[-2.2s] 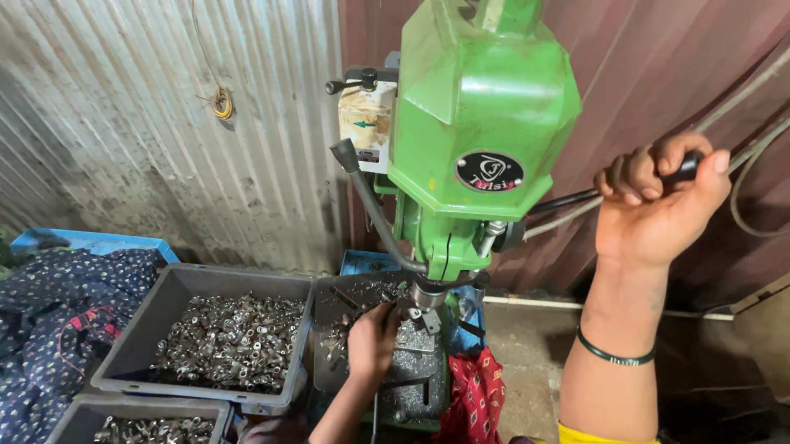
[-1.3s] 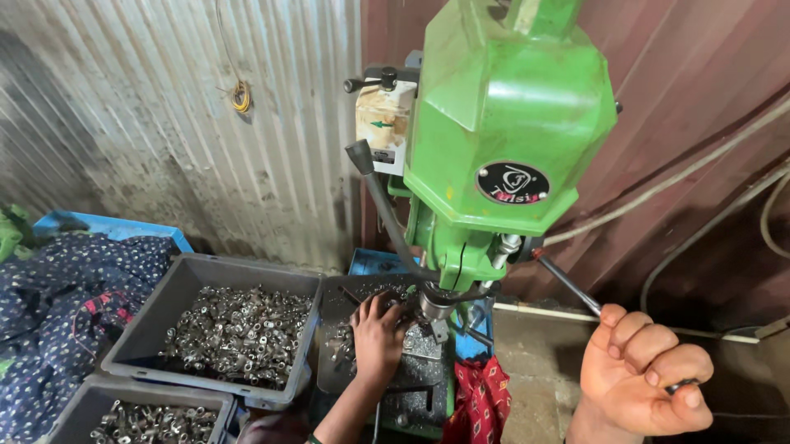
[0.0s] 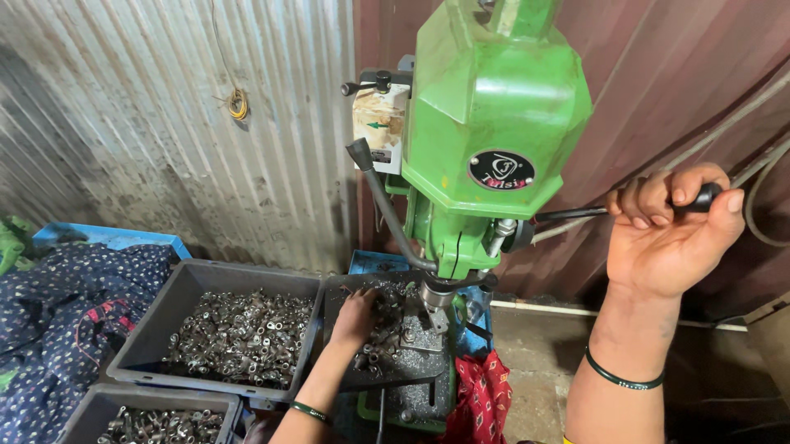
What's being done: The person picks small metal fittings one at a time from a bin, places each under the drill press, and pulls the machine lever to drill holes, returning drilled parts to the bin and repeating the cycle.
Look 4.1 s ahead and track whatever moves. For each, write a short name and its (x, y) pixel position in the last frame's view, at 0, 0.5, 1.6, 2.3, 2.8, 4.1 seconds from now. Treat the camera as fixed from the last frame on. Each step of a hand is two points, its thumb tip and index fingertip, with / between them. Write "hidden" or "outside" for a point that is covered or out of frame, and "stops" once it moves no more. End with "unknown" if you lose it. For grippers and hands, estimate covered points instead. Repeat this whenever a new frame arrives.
drill press feed lever with black grip: (626, 208) (624, 210) (596, 296) (621, 194) (621, 194) (626, 201)
left hand: (382, 309)/(385, 285) (416, 310)/(409, 301) (413, 323)/(406, 311) (400, 317)/(398, 308) (412, 331)/(410, 317) (360, 299)/(360, 283)
right hand: (742, 205)/(674, 221) (745, 206)/(676, 222) (687, 361)/(644, 352) (736, 173)/(671, 199) (738, 174)/(670, 199) (744, 194)/(677, 213)

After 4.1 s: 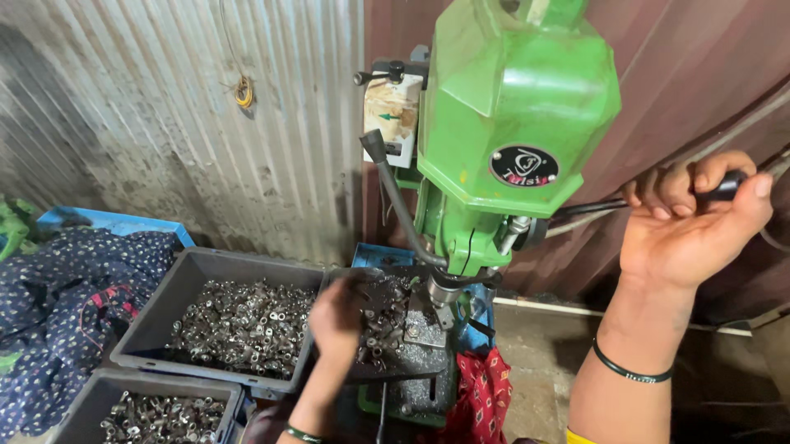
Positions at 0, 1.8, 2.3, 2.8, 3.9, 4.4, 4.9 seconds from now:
drill press feed lever with black grip: (642, 201) hidden hidden (607, 261) (615, 296) (637, 263) (653, 203)
left hand: (365, 293)/(365, 277) (426, 300)/(414, 291) (423, 305)/(417, 293) (422, 304)/(414, 303) (414, 314)/(416, 301) (411, 312)/(413, 305) (398, 292)/(389, 282)

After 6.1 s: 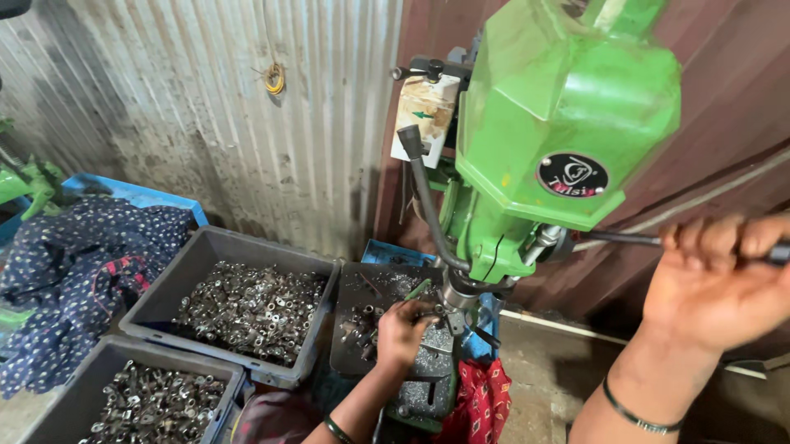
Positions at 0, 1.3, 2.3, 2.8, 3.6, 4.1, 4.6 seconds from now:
drill press feed lever with black grip: (679, 244) (696, 228) (638, 325) (674, 268) (684, 222) stops
small metal fitting: hidden hidden hidden hidden hidden (415, 311) (440, 313)
left hand: (434, 320)/(429, 307) (423, 320)/(417, 311) (428, 319)/(426, 310) (425, 313)/(423, 309) (396, 316)/(394, 305) (420, 319)/(416, 300) (442, 322)/(428, 305)
right hand: outside/(730, 279) outside/(741, 245) (731, 410)/(687, 388) outside/(731, 304) outside/(735, 239) outside/(735, 240) outside/(732, 248)

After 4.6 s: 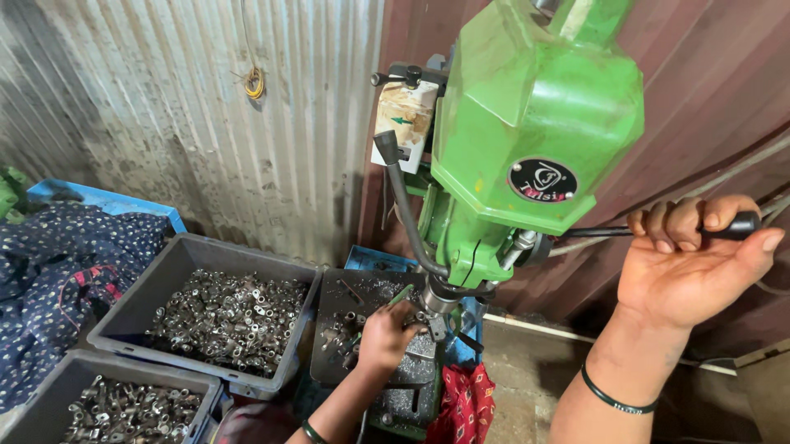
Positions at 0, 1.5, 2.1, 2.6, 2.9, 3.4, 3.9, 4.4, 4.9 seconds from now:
drill press feed lever with black grip: (657, 229) (653, 234) (643, 271) (625, 304) (611, 323) (654, 238) (654, 222) (651, 220) (650, 229)
left hand: (424, 328)/(411, 311) (405, 322)/(403, 311) (412, 336)/(410, 313) (416, 349)/(410, 311) (411, 349)/(410, 315) (390, 313)/(387, 306) (359, 323)/(353, 304) (410, 323)/(398, 309) (421, 323)/(411, 313)
right hand: (777, 247)/(697, 251) (778, 253)/(697, 252) (753, 325)/(684, 312) (718, 381)/(662, 358) (692, 399)/(649, 379) (773, 270)/(695, 263) (777, 232)/(696, 233) (773, 230)/(693, 231) (774, 261)/(694, 256)

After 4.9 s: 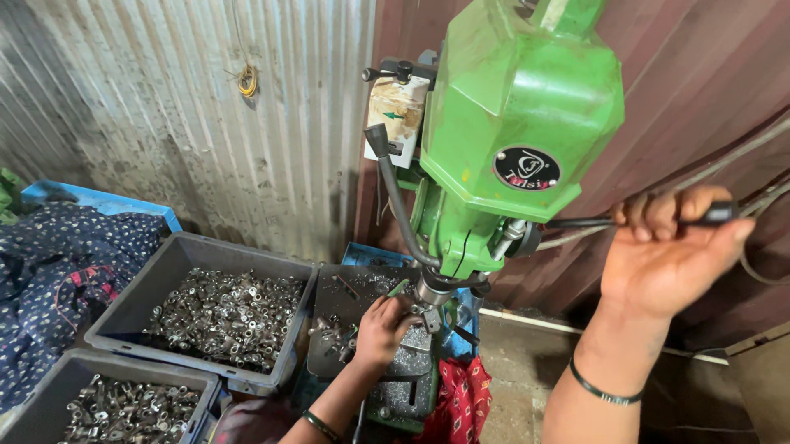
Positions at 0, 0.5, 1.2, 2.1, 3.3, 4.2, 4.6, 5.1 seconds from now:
drill press feed lever with black grip: (638, 220) (599, 310) (651, 220) (613, 290) (648, 233) (641, 232) (641, 232) (596, 311)
small metal fitting: hidden hidden hidden hidden hidden (385, 309) (413, 317) (416, 316)
left hand: (417, 317)/(407, 307) (402, 310)/(391, 307) (401, 309)/(394, 309) (408, 313)/(407, 306) (382, 333)/(381, 309) (389, 316)/(385, 300) (411, 323)/(404, 311) (412, 323)/(401, 307)
right hand: (757, 248)/(680, 245) (703, 380)/(633, 367) (772, 197)/(697, 237) (727, 339)/(654, 336) (770, 226)/(696, 243) (770, 224)/(686, 254) (770, 226)/(684, 254) (692, 375)/(636, 366)

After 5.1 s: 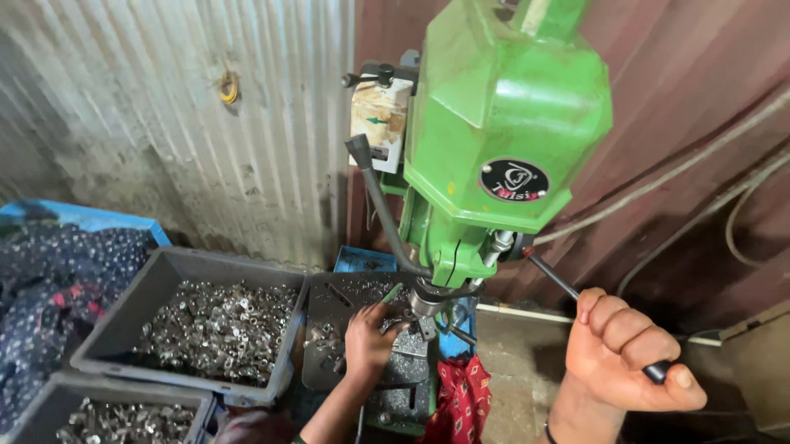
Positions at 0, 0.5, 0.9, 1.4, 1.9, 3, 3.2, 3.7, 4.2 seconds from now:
drill press feed lever with black grip: (590, 308) (596, 305) (635, 222) (615, 285) (595, 314) (635, 213) (634, 214) (632, 219) (629, 218)
small metal fitting: hidden hidden hidden hidden hidden hidden (329, 336) (373, 320) (409, 321)
left hand: (407, 327)/(395, 312) (400, 316)/(394, 311) (391, 319)/(387, 312) (400, 320)/(393, 310) (398, 323)/(386, 307) (327, 341)/(322, 319) (335, 336)/(326, 312) (371, 329)/(366, 314) (405, 332)/(398, 316)
right hand: (689, 371)/(632, 363) (714, 368)/(640, 349) (768, 209)/(683, 228) (734, 338)/(652, 325) (684, 392)/(630, 369) (758, 197)/(683, 218) (757, 198)/(683, 219) (758, 206)/(680, 223) (768, 209)/(681, 228)

